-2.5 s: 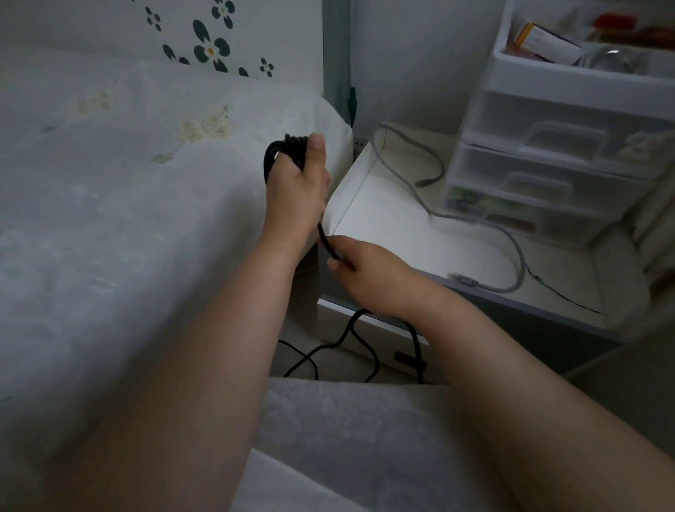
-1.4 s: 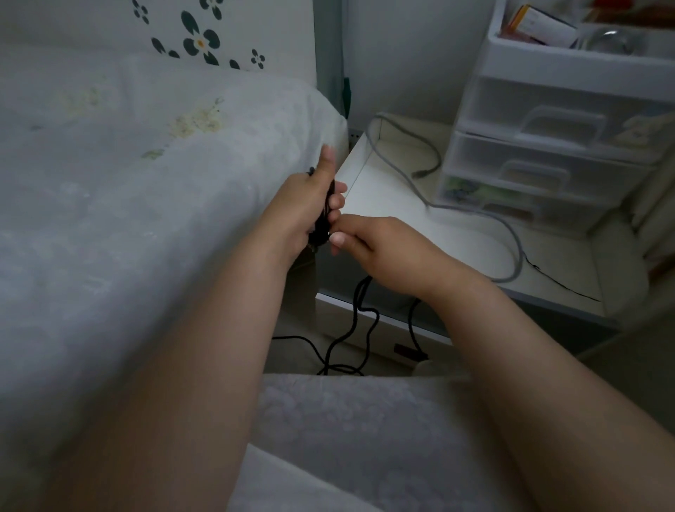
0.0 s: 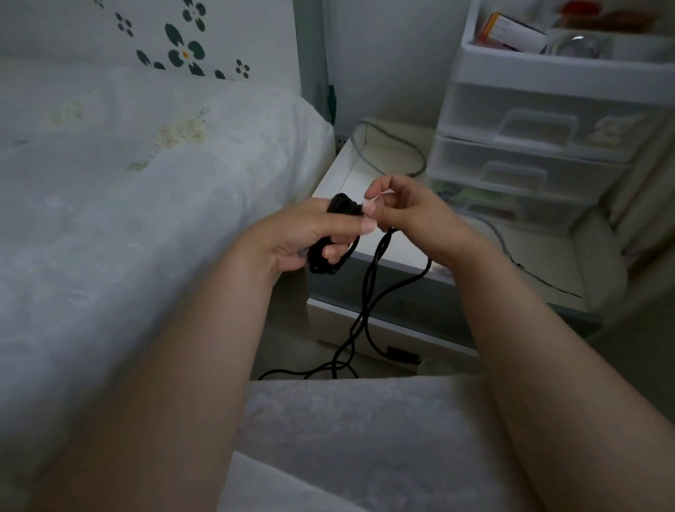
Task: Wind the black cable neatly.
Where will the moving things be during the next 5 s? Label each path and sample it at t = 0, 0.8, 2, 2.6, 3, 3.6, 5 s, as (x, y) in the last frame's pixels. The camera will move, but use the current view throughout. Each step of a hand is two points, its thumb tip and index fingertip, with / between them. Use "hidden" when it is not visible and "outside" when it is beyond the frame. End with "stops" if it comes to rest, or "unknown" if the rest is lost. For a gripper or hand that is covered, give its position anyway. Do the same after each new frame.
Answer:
black cable: (337, 211) (368, 243) (211, 144) (305, 184) (345, 205) (363, 226) (226, 157)
left hand: (377, 223)/(363, 227) (375, 202)/(399, 225) (240, 112)/(254, 144) (323, 152)/(342, 214) (392, 216)/(359, 241) (370, 186)/(380, 246) (241, 136)/(272, 149)
right hand: (360, 208)/(369, 203) (370, 168)/(361, 206) (290, 276)/(294, 266) (344, 192)/(340, 200) (357, 193)/(373, 197) (374, 158)/(383, 205) (312, 267)/(312, 259)

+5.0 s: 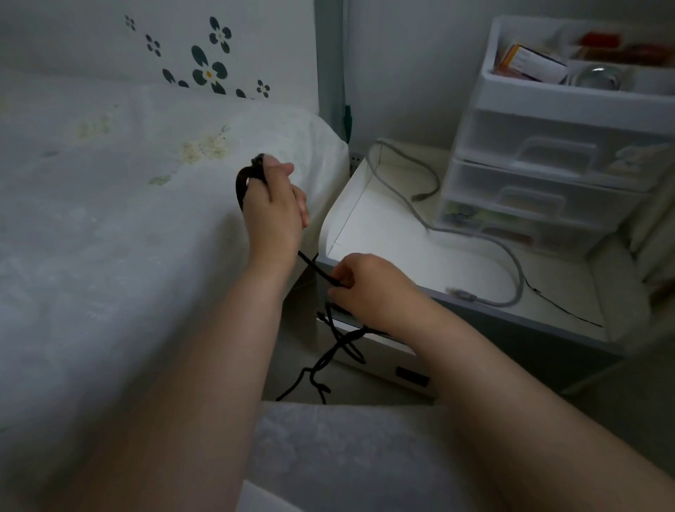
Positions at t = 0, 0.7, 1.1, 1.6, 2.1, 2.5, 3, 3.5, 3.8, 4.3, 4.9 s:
black cable: (251, 177) (352, 248) (368, 256) (362, 241) (381, 239) (377, 240) (286, 187) (315, 198) (261, 193) (213, 164) (328, 235)
left hand: (266, 158)/(295, 170) (373, 197)/(376, 258) (383, 286)/(366, 287) (379, 261)/(361, 266) (383, 226)/(364, 237) (365, 223)/(409, 212) (257, 161)/(289, 138) (287, 171)/(322, 152) (237, 157)/(255, 143) (250, 150)/(251, 170) (334, 180)/(336, 255)
right hand: (330, 287)/(329, 279) (363, 227)/(379, 214) (370, 204)/(379, 229) (373, 203)/(376, 218) (407, 179)/(363, 216) (401, 179)/(374, 229) (364, 288)/(354, 287) (338, 253)/(339, 262) (318, 306)/(319, 302) (296, 273)/(302, 280) (329, 235)/(361, 233)

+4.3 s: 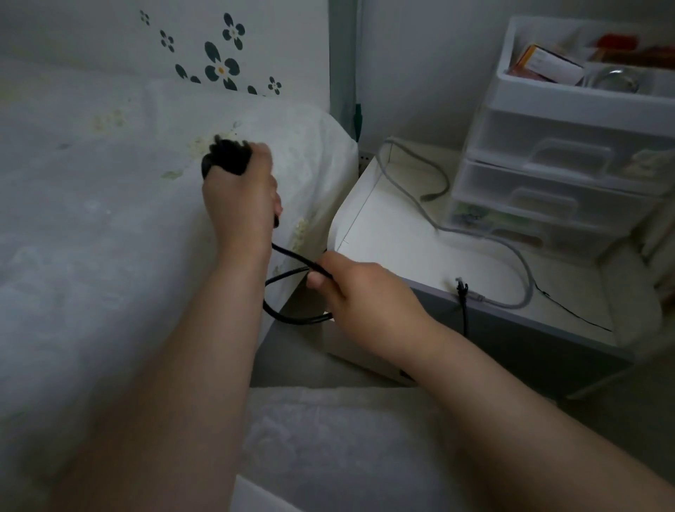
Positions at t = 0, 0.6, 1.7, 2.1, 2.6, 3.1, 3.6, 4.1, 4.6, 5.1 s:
black cable: (229, 158) (340, 232) (326, 199) (226, 158) (279, 170) (349, 212) (371, 247) (377, 240) (345, 227) (296, 215)
left hand: (265, 146)/(265, 165) (349, 177)/(347, 252) (340, 225)/(325, 231) (275, 173)/(254, 180) (313, 181)/(298, 199) (371, 228)/(357, 240) (379, 251)/(409, 251) (372, 226)/(413, 220) (327, 180)/(346, 171) (287, 171)/(293, 172)
right hand: (308, 269)/(313, 276) (341, 232)/(373, 231) (373, 209)/(366, 252) (378, 288)/(349, 275) (355, 243)/(350, 218) (383, 189)/(385, 208) (394, 185)/(392, 202) (391, 184)/(394, 206) (361, 222)/(345, 208) (331, 270)/(323, 240)

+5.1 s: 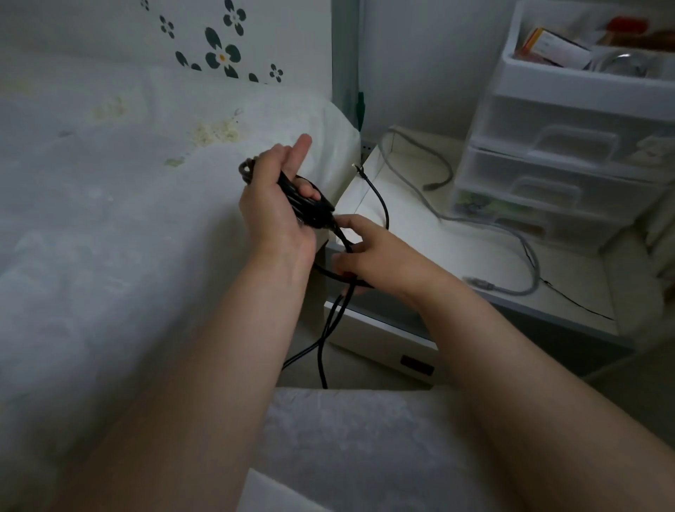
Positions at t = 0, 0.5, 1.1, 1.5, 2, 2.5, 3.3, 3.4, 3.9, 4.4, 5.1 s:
black cable: (298, 201) (250, 162) (315, 160) (348, 199) (303, 165) (325, 203) (296, 169) (285, 171) (310, 199) (317, 223) (270, 173)
left hand: (290, 156)/(295, 156) (269, 127)/(290, 155) (359, 162)/(343, 180) (392, 195)/(374, 246) (332, 206)/(315, 194) (349, 234)/(333, 244) (325, 200)/(310, 204) (317, 199)/(302, 207) (325, 217)/(317, 231) (330, 251)/(309, 251) (296, 193)/(287, 201)
right hand: (333, 257)/(325, 226) (314, 276)/(309, 259) (335, 244)/(330, 248) (348, 241)/(381, 224) (365, 300)/(351, 259) (356, 209)/(371, 217) (337, 251)/(362, 175) (364, 187)/(377, 150) (341, 212)/(358, 191) (451, 189)/(428, 174) (343, 231)/(341, 191)

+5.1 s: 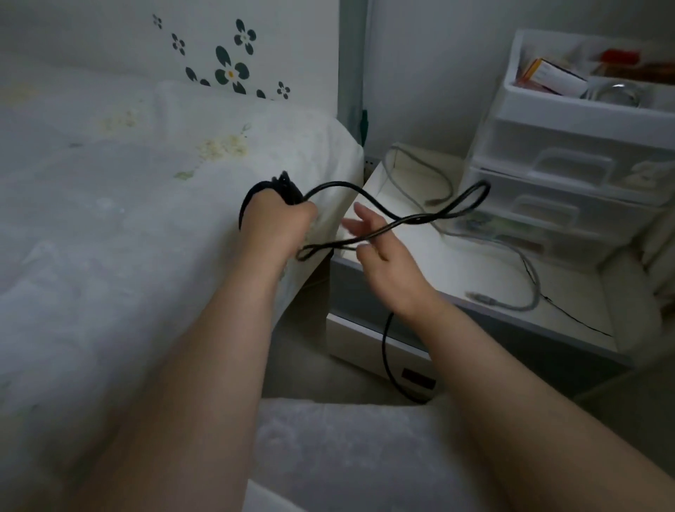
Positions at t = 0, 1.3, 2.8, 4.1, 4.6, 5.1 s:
black cable: (283, 190) (357, 273) (281, 193) (254, 161) (334, 220) (357, 252)
left hand: (307, 209)/(299, 216) (395, 261)/(374, 273) (206, 148)/(247, 170) (296, 139)/(291, 179) (333, 168)/(348, 224) (400, 236)/(374, 260)
right hand: (353, 246)/(350, 207) (400, 204)/(400, 209) (385, 207)/(363, 231) (324, 251)/(326, 289) (359, 233)/(366, 270) (374, 208)/(373, 247)

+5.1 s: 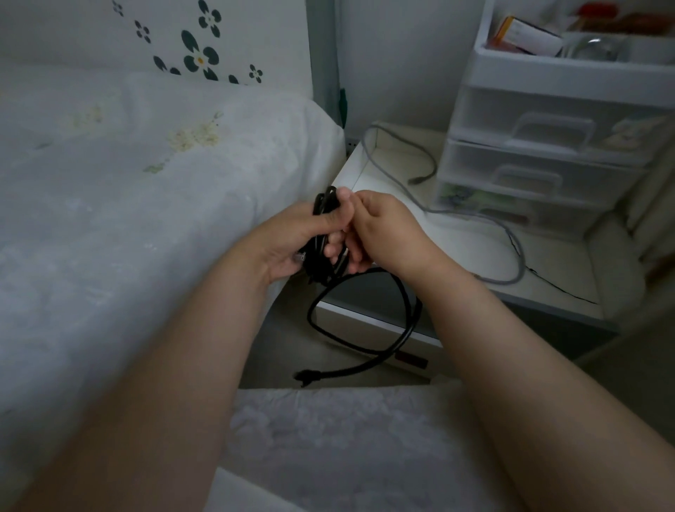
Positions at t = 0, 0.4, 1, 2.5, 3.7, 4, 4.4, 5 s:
black cable: (323, 234) (323, 219) (309, 207) (346, 217) (255, 204) (222, 164) (290, 178) (339, 230)
left hand: (363, 214)/(341, 241) (340, 251)/(340, 251) (344, 230)/(345, 240) (370, 228)/(338, 245) (231, 160)/(224, 180) (243, 143)/(250, 168) (341, 173)/(315, 210) (380, 266)/(349, 261)
right hand: (339, 187)/(340, 229) (337, 200)/(350, 240) (333, 198)/(345, 238) (416, 141)/(420, 204) (300, 253)/(298, 260) (296, 267)/(283, 248) (328, 251)/(321, 227) (344, 225)/(386, 232)

